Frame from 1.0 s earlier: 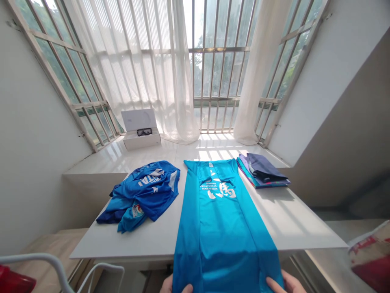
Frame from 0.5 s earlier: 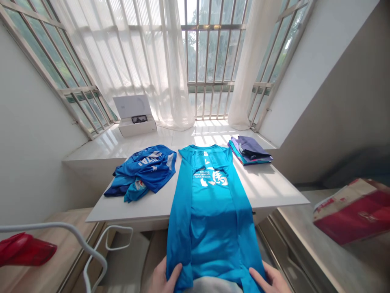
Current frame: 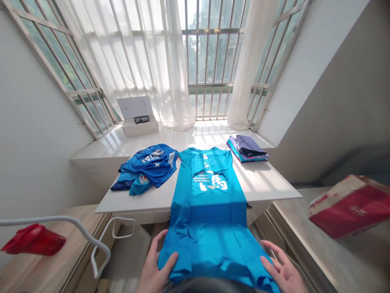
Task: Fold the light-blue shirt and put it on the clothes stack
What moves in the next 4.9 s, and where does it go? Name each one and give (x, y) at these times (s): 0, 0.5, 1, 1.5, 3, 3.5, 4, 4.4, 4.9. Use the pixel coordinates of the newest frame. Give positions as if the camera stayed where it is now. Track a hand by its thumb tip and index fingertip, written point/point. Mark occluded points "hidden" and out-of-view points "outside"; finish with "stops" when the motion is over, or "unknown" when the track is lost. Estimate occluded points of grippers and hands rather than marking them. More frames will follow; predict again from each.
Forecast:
light-blue shirt: (210, 213) (207, 185) (208, 184) (208, 183) (209, 184) (210, 184) (210, 184) (207, 182) (207, 178)
left hand: (175, 249)/(169, 232) (178, 182)/(176, 179) (183, 183)/(183, 184) (186, 183)/(183, 184) (188, 174)/(188, 178) (186, 174)/(185, 179) (185, 174)/(186, 175) (200, 182)/(199, 171) (193, 171)/(192, 163)

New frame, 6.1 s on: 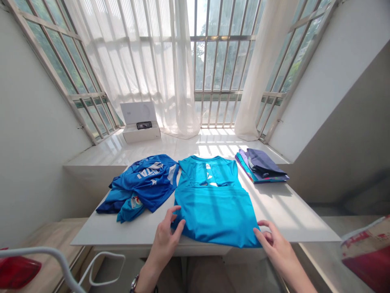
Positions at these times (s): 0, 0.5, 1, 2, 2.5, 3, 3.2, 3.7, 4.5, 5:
light-blue shirt: (214, 202) (214, 209) (214, 208) (215, 217) (215, 226) (221, 235) (214, 215) (212, 201) stops
left hand: (182, 220)/(179, 210) (172, 229)/(174, 221) (204, 216)/(203, 198) (180, 250)/(194, 233) (177, 284)/(182, 264) (175, 232)/(175, 230) (187, 186)/(183, 192) (186, 177)/(184, 180) (187, 177)/(185, 180) (177, 177)/(176, 182)
right hand: (255, 229)/(257, 229) (265, 246)/(270, 247) (226, 217)/(230, 201) (256, 258)/(251, 237) unknown

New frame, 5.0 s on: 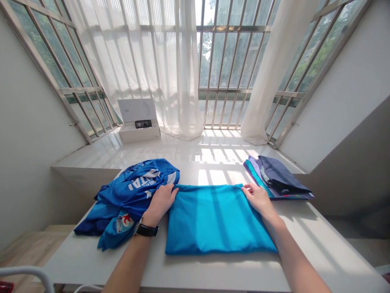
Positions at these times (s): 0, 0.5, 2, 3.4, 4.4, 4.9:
light-blue shirt: (217, 220) (217, 220) (206, 195) (205, 193) (204, 189) (205, 187)
left hand: (177, 188)/(175, 194) (192, 203)/(196, 200) (206, 223)/(203, 194) (191, 198)/(195, 198) (200, 213)/(202, 212) (193, 204)/(193, 200)
right hand: (243, 187)/(244, 189) (231, 209)/(233, 214) (207, 211)/(204, 192) (193, 213)/(194, 210) unknown

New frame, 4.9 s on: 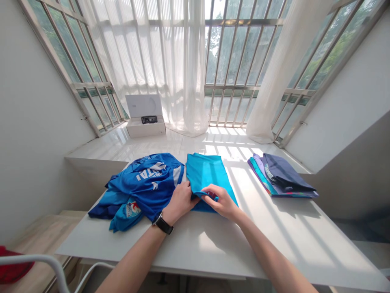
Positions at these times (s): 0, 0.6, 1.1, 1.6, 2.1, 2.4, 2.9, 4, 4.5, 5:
light-blue shirt: (208, 181) (209, 184) (212, 193) (223, 204) (223, 198) (221, 198) (211, 203) (205, 186) stops
left hand: (197, 196)/(197, 193) (208, 209)/(211, 194) (204, 199)/(205, 198) (211, 212)/(213, 201) (203, 214)/(205, 193) (197, 192)/(201, 187) (198, 193)/(197, 183) (208, 206)/(205, 187) (210, 220)/(209, 211) (207, 200)/(207, 203)
right hand: (203, 195)/(202, 195) (214, 189)/(214, 190) (216, 197)/(225, 205) (214, 224)/(208, 222) (236, 186)/(240, 193) (228, 195)/(238, 202) (209, 208)/(210, 209) (212, 194)/(209, 192) (214, 193)/(214, 197) (217, 191)/(216, 193)

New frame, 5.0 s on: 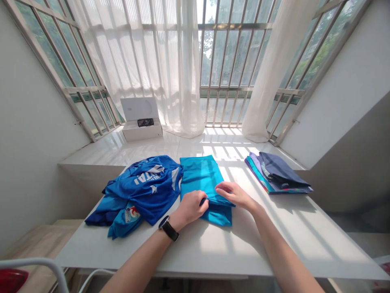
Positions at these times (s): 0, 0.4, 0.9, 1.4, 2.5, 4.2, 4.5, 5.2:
left hand: (206, 201)/(206, 203) (208, 199)/(211, 195) (216, 218)/(212, 222) (214, 203)/(212, 202) (215, 210)/(208, 210) (208, 220)/(217, 215) (214, 213)/(215, 200) (215, 234)/(212, 208)
right hand: (216, 191)/(216, 193) (218, 194)/(214, 194) (217, 190)/(213, 190) (219, 192)/(213, 192) (216, 208)/(213, 205) (235, 214)/(227, 218) (231, 206)/(228, 209) (212, 211)/(209, 197)

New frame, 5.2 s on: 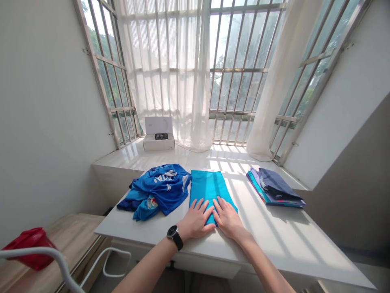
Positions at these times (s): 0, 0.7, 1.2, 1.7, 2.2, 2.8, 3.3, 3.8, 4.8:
light-blue shirt: (211, 195) (215, 222) (216, 211) (215, 211) (215, 210) (211, 192) stops
left hand: (216, 226)/(215, 207) (191, 257)/(211, 243) (199, 215)/(193, 223) (197, 214)/(199, 210) (205, 217)/(202, 208) (203, 197)/(199, 193) (201, 192)/(198, 191) (200, 187)/(198, 188) (197, 186)/(196, 186)
right hand: (214, 210)/(213, 200) (239, 269)/(221, 239) (233, 221)/(235, 229) (235, 223)/(233, 215) (225, 220)/(226, 215) (219, 199)/(221, 199) (217, 194)/(222, 198) (219, 195)/(226, 198) (219, 194)/(225, 198)

